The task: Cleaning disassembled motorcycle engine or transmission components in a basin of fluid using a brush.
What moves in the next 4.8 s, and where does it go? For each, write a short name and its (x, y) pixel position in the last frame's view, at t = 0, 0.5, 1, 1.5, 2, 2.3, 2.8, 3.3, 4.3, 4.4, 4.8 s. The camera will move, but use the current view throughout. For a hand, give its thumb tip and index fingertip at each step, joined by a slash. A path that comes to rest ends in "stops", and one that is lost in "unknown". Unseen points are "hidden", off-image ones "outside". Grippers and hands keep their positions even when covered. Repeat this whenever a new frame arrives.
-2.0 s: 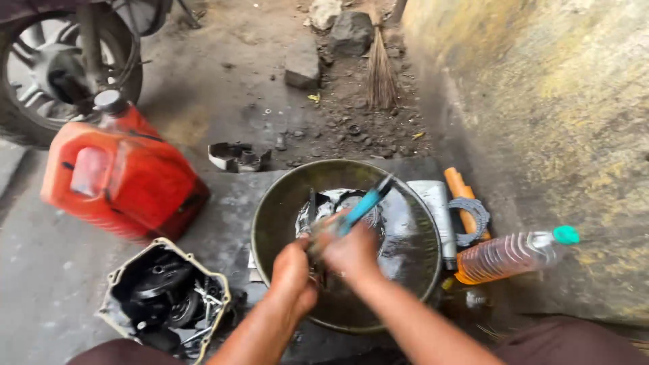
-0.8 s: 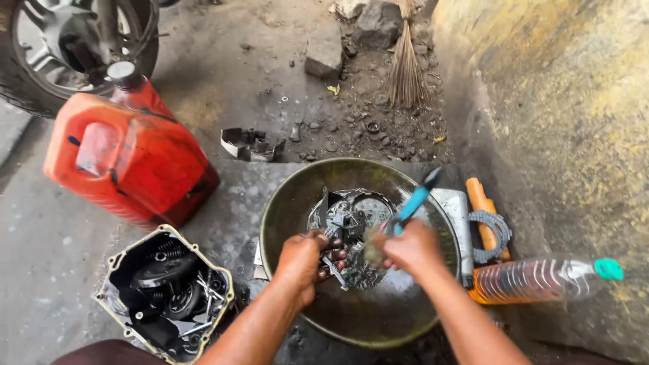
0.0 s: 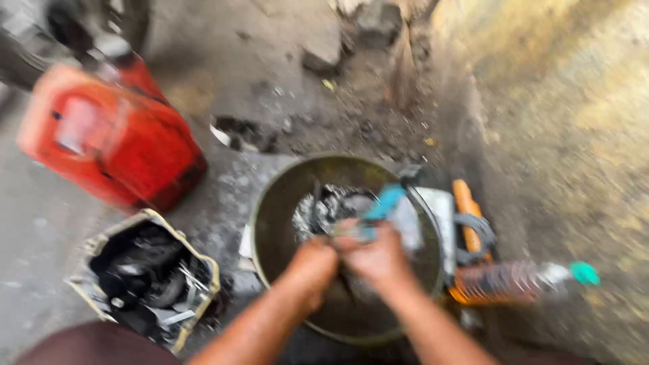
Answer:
blue-handled paintbrush: (375, 213) (366, 234) (369, 254) (384, 203) (381, 233) (366, 241) (392, 230) (380, 260) (375, 257) (368, 267) (361, 248)
metal gear-shift shaft with lever arm: (339, 266) (332, 269) (313, 276) (349, 255) (343, 270) (331, 273) (350, 261) (332, 274) (318, 244) (317, 244) (312, 267)
left hand: (344, 248)/(355, 244) (347, 251)/(357, 255) (328, 249)/(333, 230) (343, 264)/(351, 235) (342, 255)/(350, 247) (347, 259)/(357, 250) (348, 261)/(356, 241) (342, 246)/(339, 233) (326, 229)/(310, 221) (317, 227)/(310, 226) (309, 234)/(325, 237)
right hand: (348, 237)/(361, 227) (362, 239)/(372, 227) (367, 256)/(380, 255) (354, 231)/(365, 226) (352, 236)/(359, 223) (356, 235)/(363, 220) (361, 240)/(360, 229) (370, 265)/(380, 254) (339, 253)/(346, 239) (332, 256)/(340, 238) (322, 249)/(331, 236)

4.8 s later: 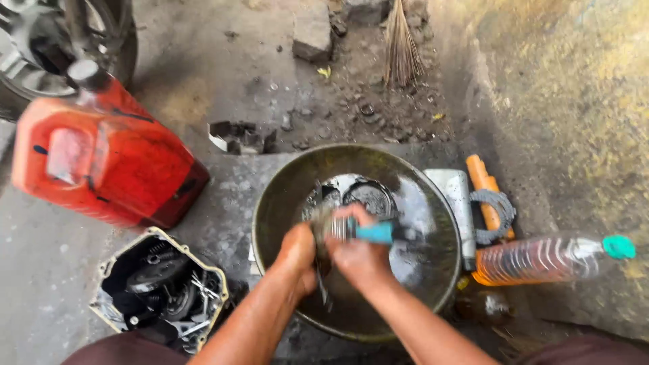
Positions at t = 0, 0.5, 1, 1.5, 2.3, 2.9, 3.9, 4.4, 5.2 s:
blue-handled paintbrush: (363, 231) (346, 254) (399, 225) (382, 243) (365, 232) (359, 225) (338, 262) (415, 208) (394, 207)
metal gear-shift shaft with lever arm: (318, 253) (327, 205) (313, 171) (299, 199) (331, 227) (330, 233) (305, 238) (306, 203) (351, 251)
left hand: (312, 221)/(329, 222) (311, 196)/(321, 199) (303, 186)/(299, 170) (302, 210)/(304, 190) (327, 217)/(330, 220) (315, 218)/(324, 219) (310, 216)/(319, 220) (295, 201)/(308, 201) (333, 234)/(342, 219)
right hand: (322, 237)/(330, 223) (329, 253)/(326, 238) (353, 236)/(356, 232) (380, 243)/(380, 236) (346, 228)/(347, 217) (337, 225)/(334, 214) (335, 242)/(326, 221) (377, 214)/(380, 209) (367, 222)/(363, 208)

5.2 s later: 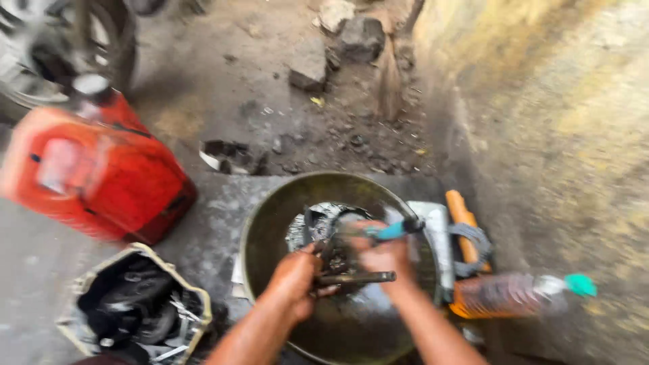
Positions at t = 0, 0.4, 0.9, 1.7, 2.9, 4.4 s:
blue-handled paintbrush: (380, 233) (382, 227) (377, 247) (399, 246) (454, 223) (364, 250)
metal gear-shift shaft with lever arm: (337, 276) (328, 282) (312, 238) (358, 234) (340, 241) (315, 217)
left hand: (320, 257)/(329, 243) (320, 262)/(332, 243) (295, 237)/(306, 236) (325, 220)/(343, 233) (326, 223)/(316, 209) (310, 245)/(324, 230)
right hand: (353, 247)/(350, 232) (349, 238)/(357, 231) (358, 266)/(362, 255) (352, 264)/(358, 243) (407, 223)/(402, 210) (351, 261)/(345, 244)

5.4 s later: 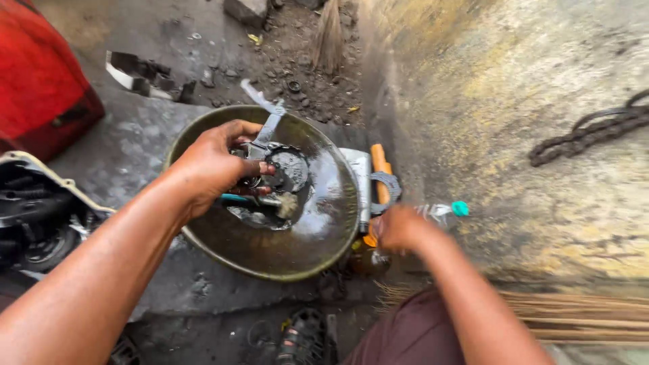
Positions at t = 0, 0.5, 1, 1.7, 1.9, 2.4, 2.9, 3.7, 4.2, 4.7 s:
metal gear-shift shaft with lever arm: (261, 140) (271, 142) (268, 156) (274, 155) (281, 175) (303, 190) (290, 209) (308, 216) (301, 201) (291, 234)
small grimy glass bottle: (371, 260) (373, 262) (609, 205) outside outside (346, 338) (346, 329) (353, 328) (341, 335) (351, 317)
left hand: (267, 168)/(269, 137) (271, 143)/(270, 144) (267, 159)/(269, 155) (266, 172)/(262, 169) (270, 189)/(273, 172) (276, 192)/(297, 182) (290, 225)/(310, 192) (312, 209)/(306, 212) (310, 213)/(301, 215) (320, 207)/(310, 223)
right hand: (378, 240)/(386, 236) (380, 269)/(383, 243) (546, 209)/(609, 154) (452, 322)/(443, 224) (318, 322)/(295, 267) (307, 304)/(299, 256) (320, 291)/(315, 246) (318, 301)/(306, 254) (318, 295)/(305, 250) (327, 280)/(317, 240)

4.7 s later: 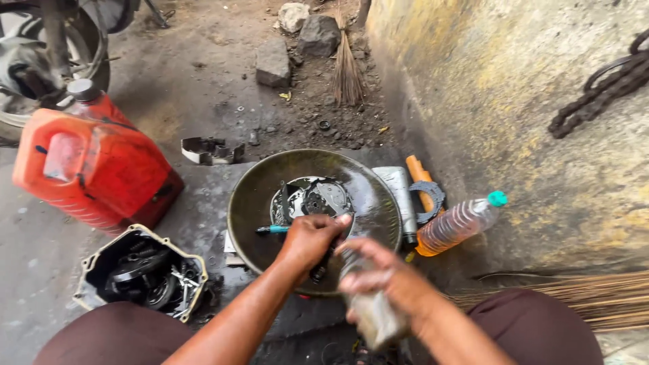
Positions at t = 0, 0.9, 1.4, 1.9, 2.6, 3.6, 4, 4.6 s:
metal gear-shift shaft with lever arm: (330, 248) (350, 228) (307, 188) (278, 205) (292, 196) (280, 198) (281, 213) (272, 158)
small grimy glass bottle: (369, 302) (385, 261) (375, 293) (337, 277) (327, 275) (362, 261) (427, 268) (416, 270)
left hand: (350, 221)/(345, 236) (356, 245)/(360, 233) (299, 200)/(306, 184) (281, 175)/(286, 179) (309, 170)/(299, 166) (291, 150)/(280, 142) (291, 168)/(286, 161) (274, 169)/(269, 160)
right hand: (356, 279)/(347, 248) (368, 246)/(362, 220) (353, 279)/(344, 250) (309, 265)/(299, 237) (305, 262)/(295, 238) (351, 253)/(362, 220) (418, 264)/(436, 237) (427, 265)/(438, 242)

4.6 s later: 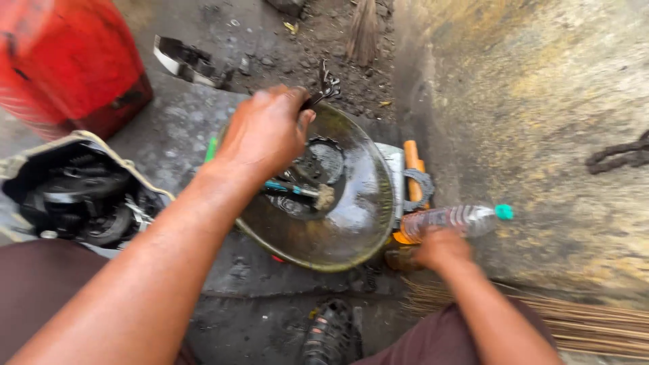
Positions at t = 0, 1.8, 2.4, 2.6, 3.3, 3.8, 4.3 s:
blue-handled paintbrush: (294, 190) (294, 190) (294, 190) (294, 190) (294, 190) (294, 190) (341, 194)
metal gear-shift shaft with lever arm: (312, 101) hidden outside outside hidden hidden hidden
small grimy glass bottle: (406, 258) hidden hidden hidden hidden (431, 257) (431, 257)

